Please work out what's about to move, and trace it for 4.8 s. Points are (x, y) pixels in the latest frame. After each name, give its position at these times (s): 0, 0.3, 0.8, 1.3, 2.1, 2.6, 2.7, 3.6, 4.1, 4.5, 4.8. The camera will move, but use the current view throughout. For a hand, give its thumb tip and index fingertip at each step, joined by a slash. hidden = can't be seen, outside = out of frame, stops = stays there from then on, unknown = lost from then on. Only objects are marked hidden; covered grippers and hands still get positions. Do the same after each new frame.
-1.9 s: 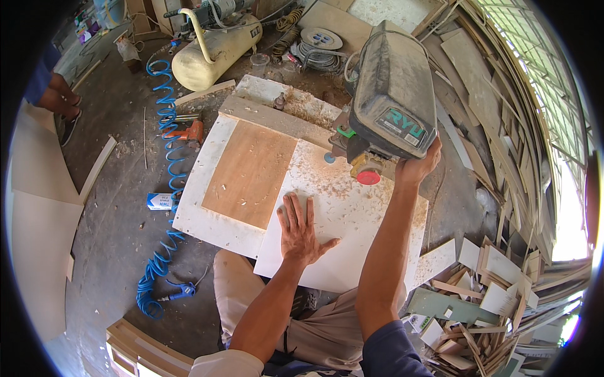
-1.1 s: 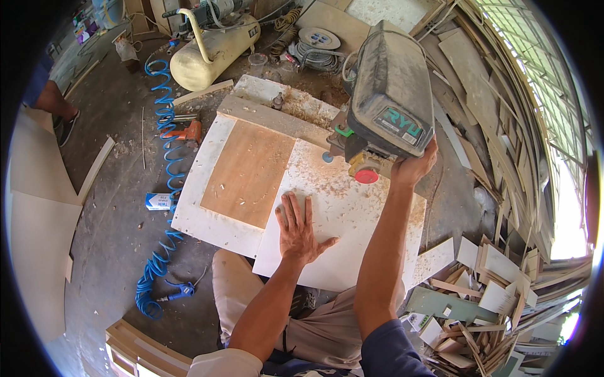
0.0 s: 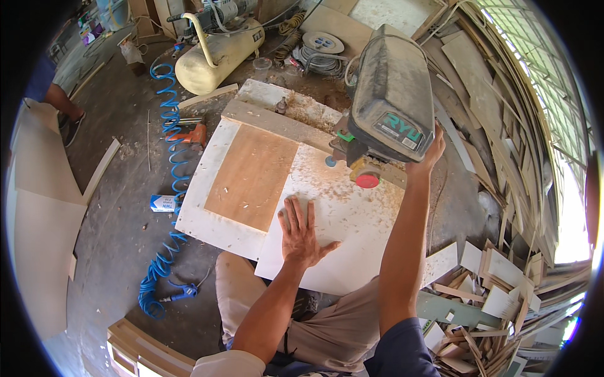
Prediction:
black drill press feed handle: (436, 137) (427, 156) (424, 161) (423, 163) (423, 167) (423, 163) (424, 163) (419, 165) (417, 166) stops
right hand: (437, 122)/(423, 119) (437, 137)/(423, 136) (436, 142)/(421, 140) (435, 144)/(419, 147) (433, 149)/(417, 153) (422, 149)/(413, 150) (416, 154)/(413, 151) (415, 155)/(413, 155) (414, 156)/(412, 157) stops

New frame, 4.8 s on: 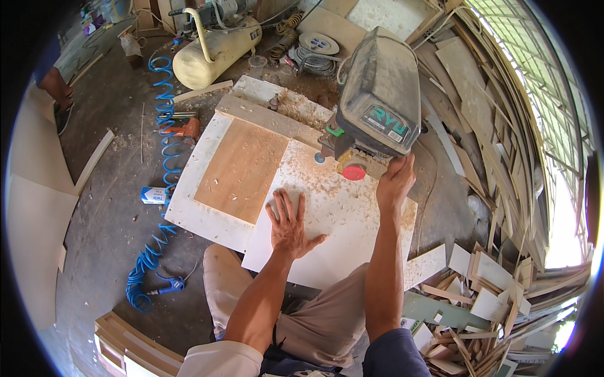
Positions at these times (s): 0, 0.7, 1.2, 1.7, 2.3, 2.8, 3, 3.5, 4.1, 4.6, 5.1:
black drill press feed handle: (400, 165) (425, 128) (425, 128) (398, 162) (397, 161) (394, 160) (394, 160) (392, 160) (389, 161) (387, 161) (384, 162)
right hand: (400, 155)/(397, 158) (417, 119)/(415, 115) (418, 114)/(408, 116) (390, 153)/(387, 147) (389, 154)/(387, 143) (388, 156)/(386, 146) (388, 156)/(386, 147) (388, 157)/(386, 149) (387, 157)/(386, 154) (385, 157)/(384, 159) (383, 158)/(381, 156)

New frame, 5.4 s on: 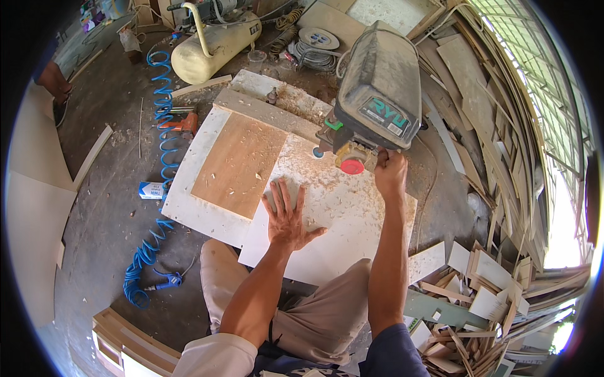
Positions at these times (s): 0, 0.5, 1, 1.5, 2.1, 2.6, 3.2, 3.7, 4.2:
black drill press feed handle: (383, 158) (383, 158) (392, 158) (422, 122) (389, 154) (384, 153) (383, 152) (386, 153) (423, 123)
right hand: (383, 154)/(379, 152) (383, 154)/(378, 151) (395, 143)/(386, 144) (424, 112)/(410, 107) (386, 148)/(380, 149) (385, 146)/(375, 147) (385, 147)/(374, 147) (384, 150)/(381, 146) (418, 123)/(403, 114)

